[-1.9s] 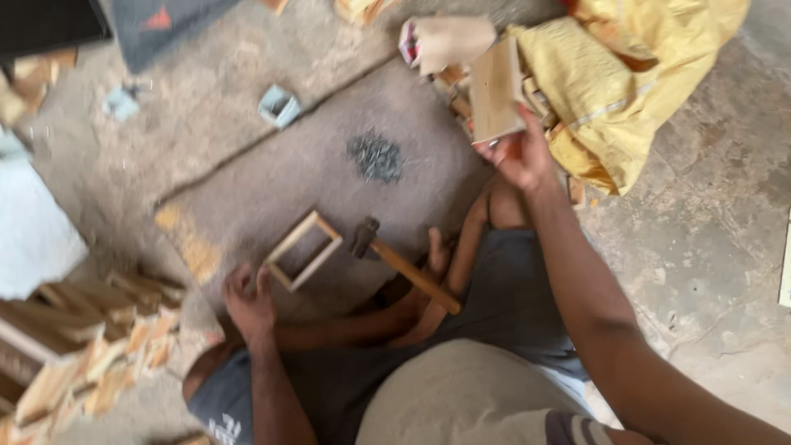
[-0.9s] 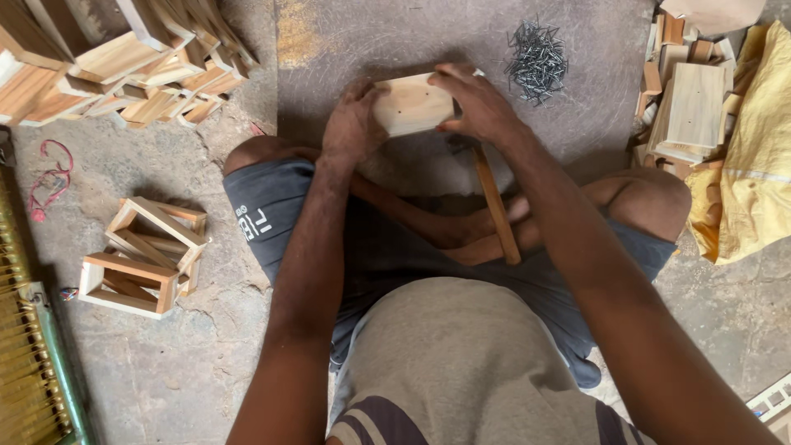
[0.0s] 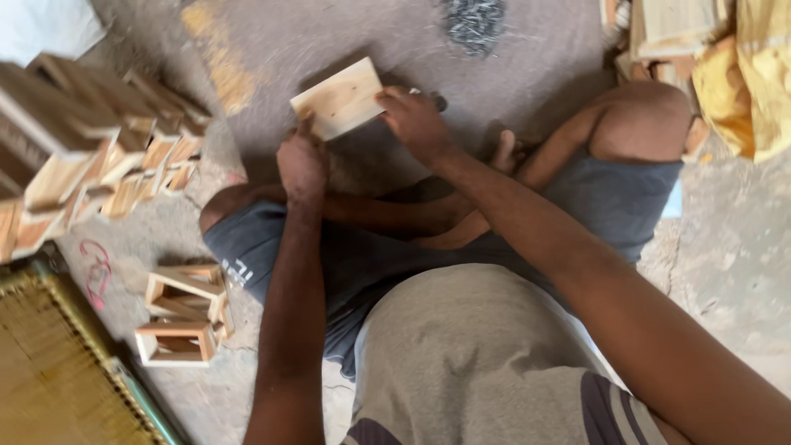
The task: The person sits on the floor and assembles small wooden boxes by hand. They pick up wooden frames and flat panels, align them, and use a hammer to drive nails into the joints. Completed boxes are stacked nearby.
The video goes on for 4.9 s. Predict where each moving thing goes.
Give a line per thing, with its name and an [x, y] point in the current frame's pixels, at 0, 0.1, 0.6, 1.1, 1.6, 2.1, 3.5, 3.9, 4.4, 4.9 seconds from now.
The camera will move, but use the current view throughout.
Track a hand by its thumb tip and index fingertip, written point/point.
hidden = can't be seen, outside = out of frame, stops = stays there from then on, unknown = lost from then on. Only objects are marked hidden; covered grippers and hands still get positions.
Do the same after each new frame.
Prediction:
flat wooden panel: [339, 100] [336, 96] [343, 94] [335, 88] [355, 102] [333, 93] [342, 92] [346, 90] [394, 206] [402, 229]
rectangular wooden frame: hidden hidden hidden hidden hidden hidden hidden [360, 82] [411, 183] [428, 208]
hammer with wooden handle: [438, 106] [438, 106] [438, 106] [438, 106] [438, 106] [438, 106] [441, 125] [457, 149] [456, 156] [456, 156]
left hand: [314, 137]/[309, 110] [315, 139]/[307, 110] [340, 144]/[310, 100] [429, 2]/[420, 5] [340, 81]/[336, 82] [363, 67]/[361, 63] [345, 73]/[337, 49] [372, 122]/[326, 52] [423, 230]/[401, 158] [428, 242]/[396, 171]
right hand: [382, 116]/[376, 94] [382, 118]/[377, 94] [396, 108]/[384, 90] [396, 116]/[389, 102] [394, 114]/[383, 96] [378, 139]/[386, 100] [443, 158]/[454, 155] [454, 179]/[468, 180] [402, 247]/[416, 153] [420, 265]/[419, 179]

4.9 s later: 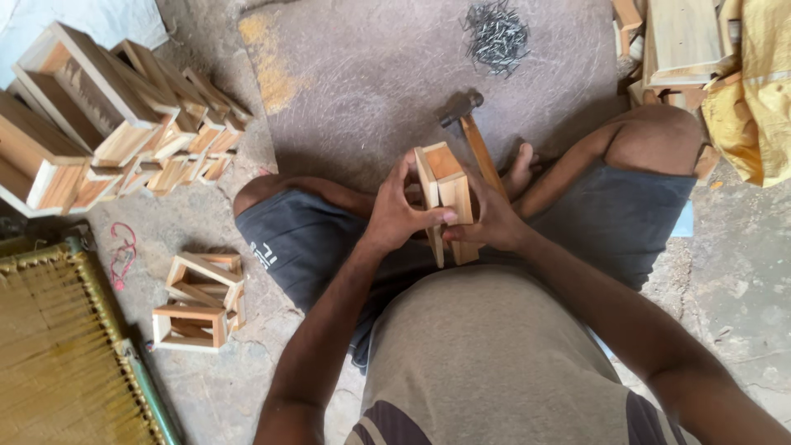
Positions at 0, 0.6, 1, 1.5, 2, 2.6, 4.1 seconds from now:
flat wooden panel: [429, 204] [430, 210] [429, 215] [423, 218] [349, 174] [333, 139] [364, 95]
rectangular wooden frame: [451, 198] [456, 200] [459, 206] [467, 218] [481, 127] [382, 116] [358, 101]
hammer with wooden handle: [478, 148] [478, 148] [478, 148] [478, 148] [478, 148] [478, 148] [447, 90]
left hand: [454, 213]/[428, 150] [465, 230]/[422, 157] [468, 231]/[419, 155] [449, 240]/[429, 166] [309, 164]/[351, 141] [297, 127]/[322, 114] [410, 107]/[357, 60]
right hand: [443, 238]/[447, 161] [444, 246]/[449, 163] [449, 250]/[456, 163] [459, 259]/[455, 179] [475, 129]/[456, 109] [407, 112]/[425, 114] [452, 124]/[460, 116]

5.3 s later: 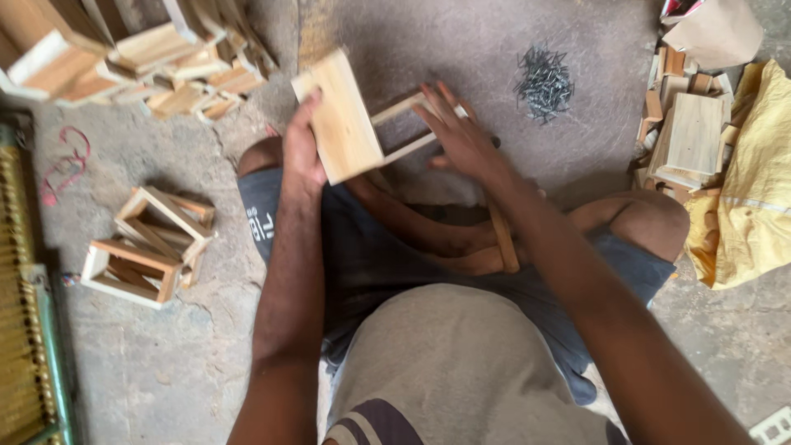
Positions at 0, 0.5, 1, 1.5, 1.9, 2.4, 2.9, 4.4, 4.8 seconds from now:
flat wooden panel: [339, 116] [421, 157] [470, 170] [510, 146] [507, 181] [485, 125] [521, 132] stops
rectangular wooden frame: [405, 126] [415, 140] [425, 156] [410, 169] [329, 321] [329, 321] [329, 321] [418, 85] [420, 85]
left hand: [316, 90]/[337, 82] [407, 145]/[418, 131] [407, 122]/[395, 132] [406, 125]/[374, 118] [274, 259]/[261, 248] outside outside [388, 102]/[376, 117] [387, 101]/[373, 116]
right hand: [433, 165]/[418, 103] [445, 182]/[476, 96] [481, 209]/[503, 157] [506, 188]/[550, 146] [499, 198]/[519, 169] [429, 253]/[428, 240] [432, 245]/[434, 240] [449, 90]/[461, 101] [448, 88]/[458, 99]

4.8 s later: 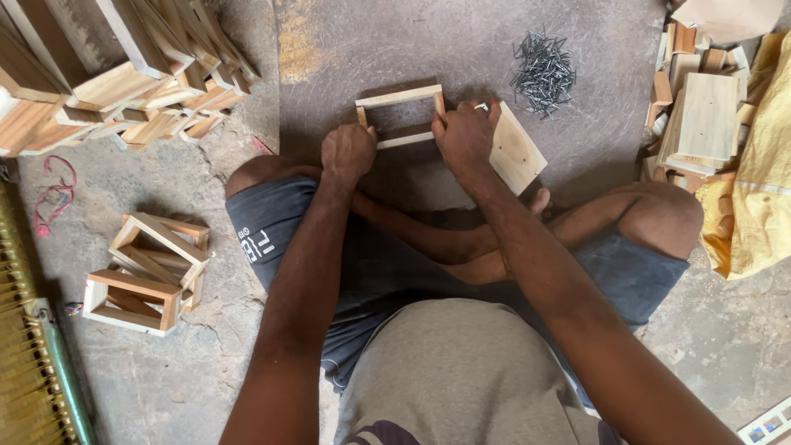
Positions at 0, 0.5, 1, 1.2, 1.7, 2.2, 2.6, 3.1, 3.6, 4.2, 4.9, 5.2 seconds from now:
flat wooden panel: [513, 151] [505, 143] [412, 125] [413, 122] [403, 120] [400, 118] [417, 118] [415, 121] [416, 123] [419, 123] [429, 113] [429, 113]
rectangular wooden frame: [402, 116] [404, 124] [412, 138] [414, 135] [415, 127] [416, 120] hidden hidden hidden hidden hidden hidden
hammer with wooden handle: [491, 288] [491, 288] [491, 288] [491, 288] [491, 288] [491, 288] [491, 288] [491, 288] [509, 147] [509, 139] [513, 228] [512, 225]
left hand: [372, 129]/[359, 144] [359, 102]/[342, 102] [380, 153]/[381, 103] [377, 146]/[388, 102] [375, 153]/[374, 114] [370, 152]/[373, 111] [428, 155]/[447, 90] [430, 151]/[443, 86] [431, 153]/[443, 81] [434, 152]/[444, 80] [530, 108]/[520, 103] [522, 110]/[525, 103]
right hand: [432, 113]/[444, 122] [508, 180]/[532, 128] [436, 157]/[416, 108] [438, 153]/[432, 109] [449, 149]/[449, 134] [451, 147]/[447, 135] [452, 156]/[446, 142] [481, 194]/[512, 156] [492, 170]/[499, 155] [489, 160]/[497, 158] [487, 215]/[489, 204] [483, 217]/[491, 214]

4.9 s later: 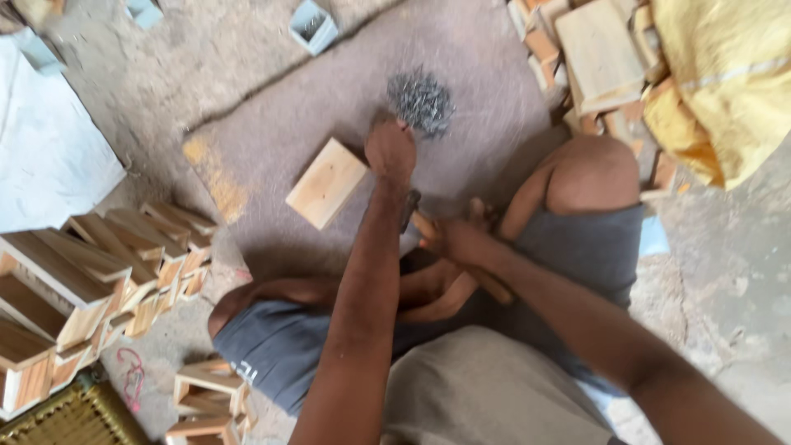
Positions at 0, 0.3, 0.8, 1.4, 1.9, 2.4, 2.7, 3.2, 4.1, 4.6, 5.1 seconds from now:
flat wooden panel: [328, 183] [328, 183] [327, 183] [305, 178] [305, 169] [323, 168] [326, 173] [314, 162] [313, 188] stops
hammer with wooden handle: [445, 242] [444, 239] [441, 250] [391, 244] [330, 211] [375, 255] [339, 205] [383, 197] [423, 274] [394, 247] [318, 209]
left hand: [411, 128]/[402, 128] [405, 134]/[406, 126] [334, 179]/[337, 170] [303, 204]/[300, 200] [306, 200]/[304, 195] [316, 211]/[292, 171] [319, 212]/[293, 171] [316, 202]/[291, 161] [311, 210]/[286, 204] [307, 205]/[284, 186] [307, 207]/[280, 186]
right hand: [423, 239]/[427, 225] [423, 241]/[435, 231] [418, 245]/[429, 233] [395, 252]/[405, 249] [361, 227]/[366, 206] [352, 252]/[351, 232] [361, 225]/[366, 207] [400, 223]/[416, 208] [324, 194]/[311, 177] [395, 247]/[404, 235] [346, 215]/[353, 194]

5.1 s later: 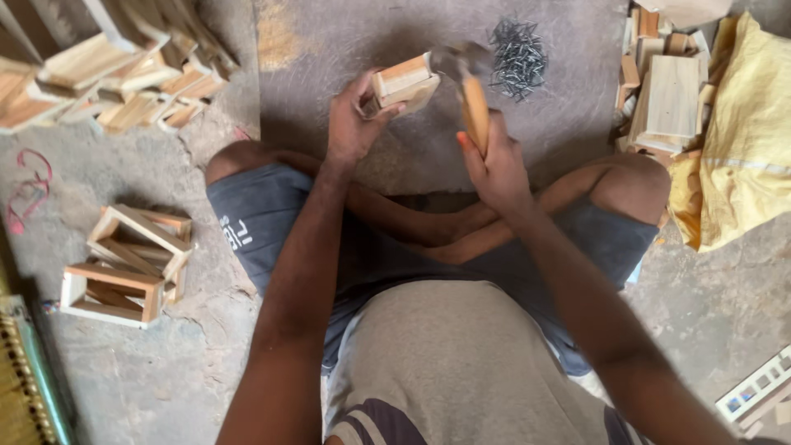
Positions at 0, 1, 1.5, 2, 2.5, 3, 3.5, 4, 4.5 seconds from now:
flat wooden panel: [410, 95] [410, 93] [415, 103] [386, 117] [377, 105] [377, 105] [381, 89] [382, 87] [385, 83]
rectangular wooden frame: [402, 77] [404, 76] [409, 62] hidden hidden hidden hidden hidden hidden
hammer with wooden handle: [473, 109] [451, 72] [501, 114] [501, 182] [501, 175] [495, 182] [490, 171] [467, 97] [477, 79]
left hand: [404, 106]/[387, 69] [398, 108]/[384, 74] [400, 91]/[385, 49] [421, 101]/[432, 80] [488, 100]/[481, 91] [455, 81]/[464, 68] [413, 70]/[412, 68] [419, 70]/[418, 69] [391, 59]/[397, 49]
right hand: [461, 134]/[477, 117] [445, 104]/[458, 91] [482, 138]/[484, 131] [476, 180]/[478, 190] [474, 181]/[488, 183] [471, 182]/[486, 183] [475, 183]/[474, 188] [466, 134]/[477, 117] [471, 130]/[481, 121]

